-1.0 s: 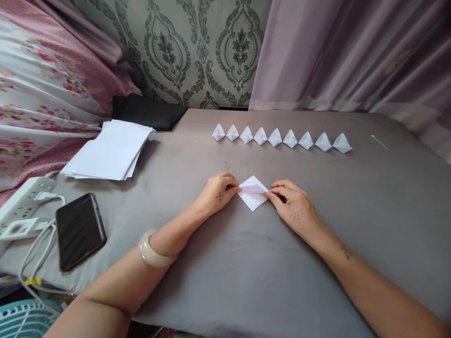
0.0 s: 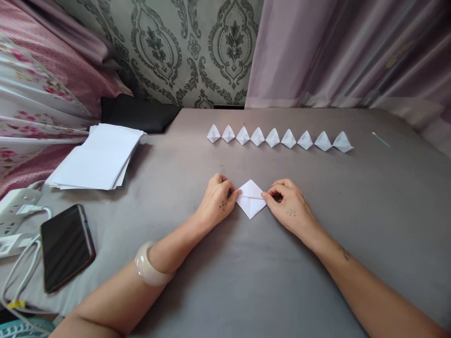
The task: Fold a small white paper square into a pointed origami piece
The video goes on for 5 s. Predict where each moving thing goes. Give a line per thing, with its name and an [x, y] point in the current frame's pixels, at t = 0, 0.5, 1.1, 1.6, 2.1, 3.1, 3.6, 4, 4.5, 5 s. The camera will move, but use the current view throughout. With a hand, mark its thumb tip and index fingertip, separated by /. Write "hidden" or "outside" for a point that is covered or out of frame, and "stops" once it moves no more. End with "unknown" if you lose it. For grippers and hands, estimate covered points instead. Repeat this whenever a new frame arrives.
left hand: [238, 191]/[234, 195] [237, 190]/[233, 194] [237, 190]/[234, 191] [234, 193]/[255, 190] [235, 193]/[256, 191] [235, 194]/[255, 192] [234, 194]/[255, 193] [235, 193]/[255, 193] [237, 186]/[246, 178] [233, 191]/[232, 193]
right hand: [264, 194]/[268, 199] [264, 191]/[269, 201] [262, 191]/[268, 200] [270, 189]/[273, 201] [268, 196]/[270, 200] [267, 195]/[274, 203] [271, 195]/[271, 190] [282, 206]/[265, 206] [254, 210]/[245, 197] [252, 211]/[245, 197]

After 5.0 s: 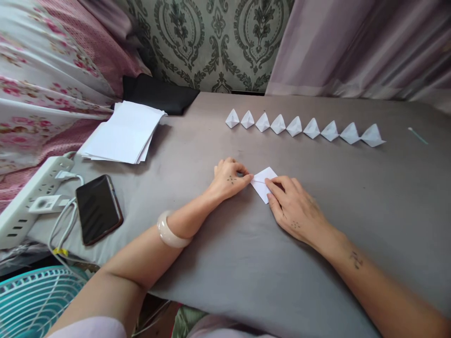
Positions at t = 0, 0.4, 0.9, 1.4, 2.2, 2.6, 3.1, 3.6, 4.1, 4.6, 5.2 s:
white folded origami paper: [264, 183] [264, 183] [268, 182] [267, 183] [270, 185] [275, 182] [291, 196] [290, 172] [279, 182] [272, 186] [273, 183]
left hand: [252, 175]/[250, 177] [250, 177]/[244, 175] [254, 185]/[263, 186] [257, 190]/[263, 185] [263, 182]/[261, 175] [275, 180]/[266, 165] [286, 192]/[280, 186] [281, 185]/[272, 177] [270, 181]/[274, 175] [262, 192]/[263, 192] [261, 180]/[254, 183]
right hand: [271, 196]/[264, 182] [269, 197]/[261, 179] [269, 198]/[262, 184] [273, 196]/[266, 185] [295, 179]/[284, 172] [286, 185]/[282, 173] [292, 186]/[287, 191] [292, 184]/[285, 176] [296, 187]/[281, 183] [281, 199]/[275, 197] [286, 189]/[286, 198]

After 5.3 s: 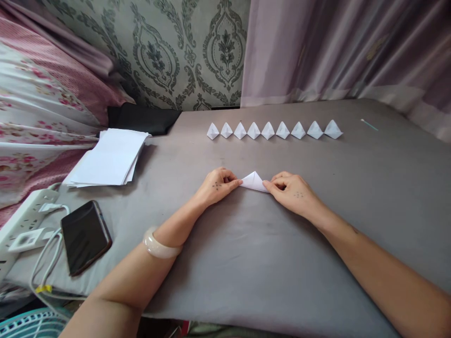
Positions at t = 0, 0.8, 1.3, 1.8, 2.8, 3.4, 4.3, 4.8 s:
left hand: [242, 181]/[237, 184] [242, 180]/[235, 185] [242, 180]/[234, 185] [244, 179]/[255, 182] [243, 180]/[255, 184] [238, 176]/[243, 174] [236, 178]/[244, 179] [240, 183]/[249, 185]
right hand: [264, 184]/[270, 196] [265, 183]/[269, 193] [264, 183]/[269, 193] [267, 186]/[279, 195] [276, 176]/[272, 174] [244, 200]/[245, 182] [241, 198]/[239, 183] [245, 204]/[248, 187]

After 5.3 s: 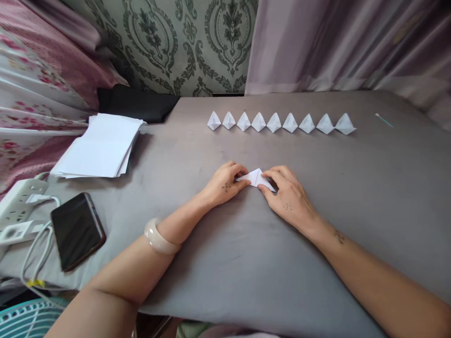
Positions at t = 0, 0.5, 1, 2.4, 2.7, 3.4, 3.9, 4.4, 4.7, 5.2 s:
white folded origami paper: [256, 178] [263, 175] [263, 184] [259, 170] [255, 179] [258, 170] [253, 172] [266, 185] [269, 190] [263, 191]
left hand: [249, 181]/[249, 177] [261, 184]/[258, 171] [262, 186]/[255, 186] [258, 180]/[256, 176] [255, 184]/[254, 182] [261, 185]/[258, 179] [253, 180]/[249, 173] [255, 167]/[268, 183] [264, 187]/[261, 197] [261, 194]/[256, 190]
right hand: [262, 185]/[259, 177] [263, 179]/[265, 164] [280, 171]/[268, 174] [268, 180]/[265, 184] [269, 186]/[260, 179] [270, 178]/[268, 161] [267, 182]/[259, 175] [275, 187]/[264, 191] [277, 194]/[280, 206] [271, 194]/[270, 196]

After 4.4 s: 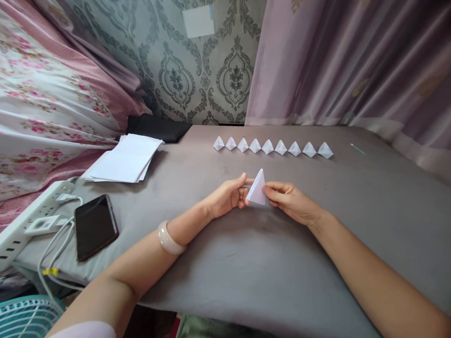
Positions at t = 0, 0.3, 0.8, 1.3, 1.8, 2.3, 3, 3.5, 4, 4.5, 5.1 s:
white folded origami paper: [257, 190] [259, 193] [255, 196] [255, 182] [255, 192] [256, 193] [261, 196] [256, 180] [258, 185] [257, 190] [258, 189]
left hand: [249, 174]/[260, 189] [255, 189]/[254, 199] [253, 197]/[250, 196] [255, 190]/[247, 173] [257, 190]/[255, 184] [254, 187]/[252, 187] [259, 200]/[255, 200] [256, 191]/[255, 190] [258, 194]/[257, 193] [258, 198]/[258, 199] [255, 187]/[252, 191]
right hand: [263, 190]/[256, 195] [265, 195]/[268, 205] [262, 197]/[262, 201] [257, 189]/[263, 176] [256, 191]/[253, 188] [258, 188]/[254, 189] [263, 184]/[260, 193] [262, 184]/[257, 189] [264, 187]/[259, 186] [264, 189]/[257, 189] [266, 181]/[257, 186]

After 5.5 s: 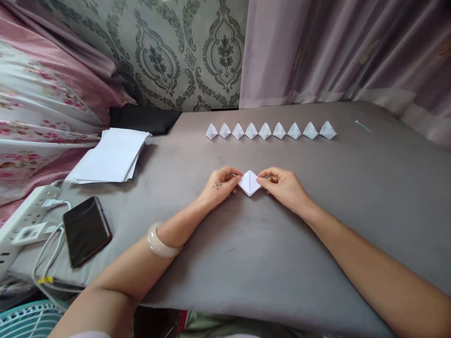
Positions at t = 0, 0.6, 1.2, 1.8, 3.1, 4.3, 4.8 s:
left hand: [243, 177]/[244, 177] [243, 194]/[245, 187] [240, 184]/[240, 187] [239, 180]/[237, 184] [238, 181]/[235, 185] [236, 182]/[249, 182] [238, 181]/[249, 182]
right hand: [256, 179]/[257, 178] [261, 192]/[247, 189] [256, 186]/[253, 188] [258, 179]/[256, 186] [256, 181]/[259, 187] [259, 181]/[263, 183] [257, 184]/[246, 181]

